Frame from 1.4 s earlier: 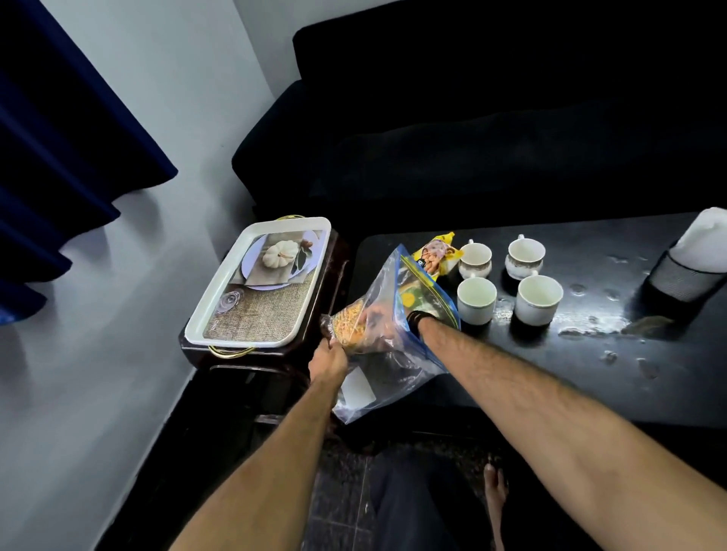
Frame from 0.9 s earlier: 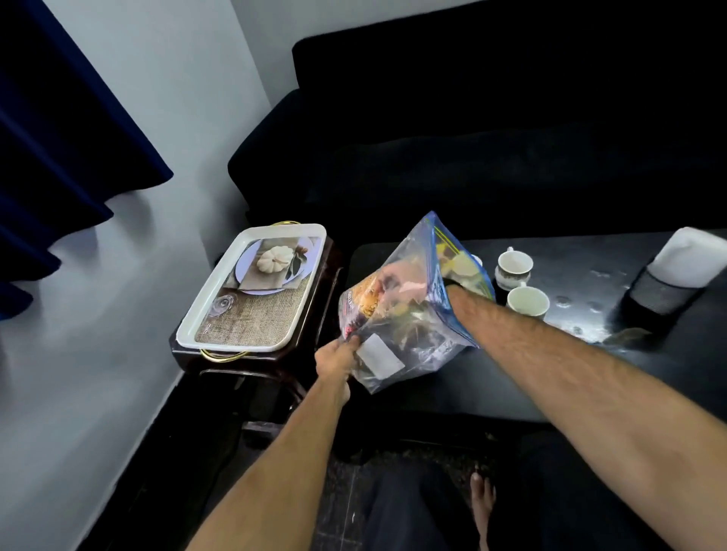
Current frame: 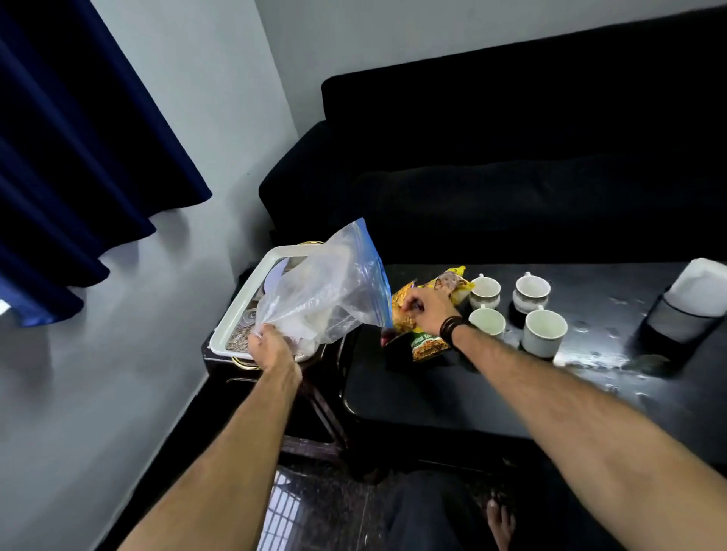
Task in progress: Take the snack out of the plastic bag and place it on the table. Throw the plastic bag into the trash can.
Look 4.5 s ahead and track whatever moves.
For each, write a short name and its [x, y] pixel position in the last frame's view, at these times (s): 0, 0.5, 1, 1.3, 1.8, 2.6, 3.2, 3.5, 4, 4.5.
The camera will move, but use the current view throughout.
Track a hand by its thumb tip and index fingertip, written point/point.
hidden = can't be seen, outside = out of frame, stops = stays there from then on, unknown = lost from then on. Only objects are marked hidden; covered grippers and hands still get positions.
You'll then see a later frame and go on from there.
clear plastic zip bag: [329, 290] [357, 301] [420, 275] [458, 281] [546, 235] outside outside outside outside hidden
orange and red snack packet: [400, 311] [392, 336] stops
left hand: [272, 329]/[273, 323] [294, 320]/[299, 319] [394, 271]/[391, 272] [466, 284]/[432, 244] [527, 246]/[514, 236] outside outside outside outside [488, 347]/[466, 311]
right hand: [416, 314]/[404, 313] [419, 259]/[411, 279] [423, 274]/[414, 261] [447, 278]/[442, 269] [582, 260]/[571, 261] outside outside outside outside [524, 326]/[535, 292]

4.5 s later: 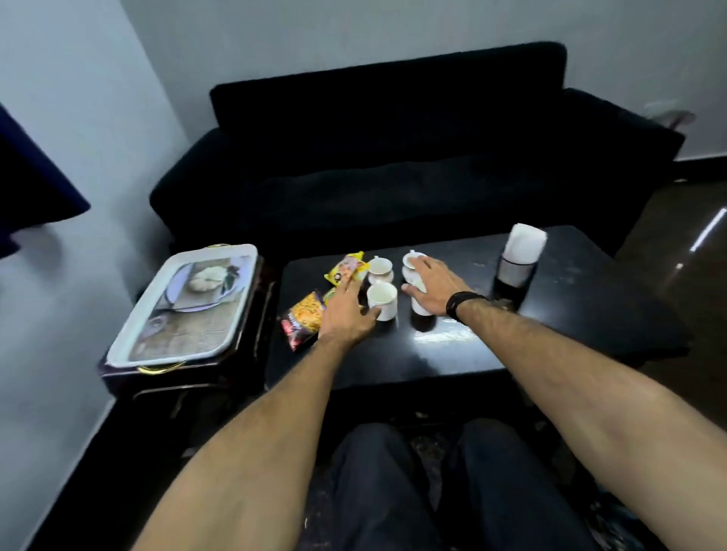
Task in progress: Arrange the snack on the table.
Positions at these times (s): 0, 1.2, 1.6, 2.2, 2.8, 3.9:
green snack packet: [329, 296] [334, 309] [338, 312] [338, 312] [338, 312] [348, 302]
yellow snack packet: [348, 269] [348, 269] [345, 270] [329, 279] [329, 274] [325, 272]
left hand: [378, 307]/[359, 282] [308, 322]/[290, 313] [315, 320]/[293, 308] [316, 319]/[296, 305] stops
right hand: [404, 286]/[411, 260] [324, 319]/[332, 303] [331, 284]/[342, 262] [310, 287]/[321, 268] [309, 284]/[316, 268] [328, 315]/[337, 299]

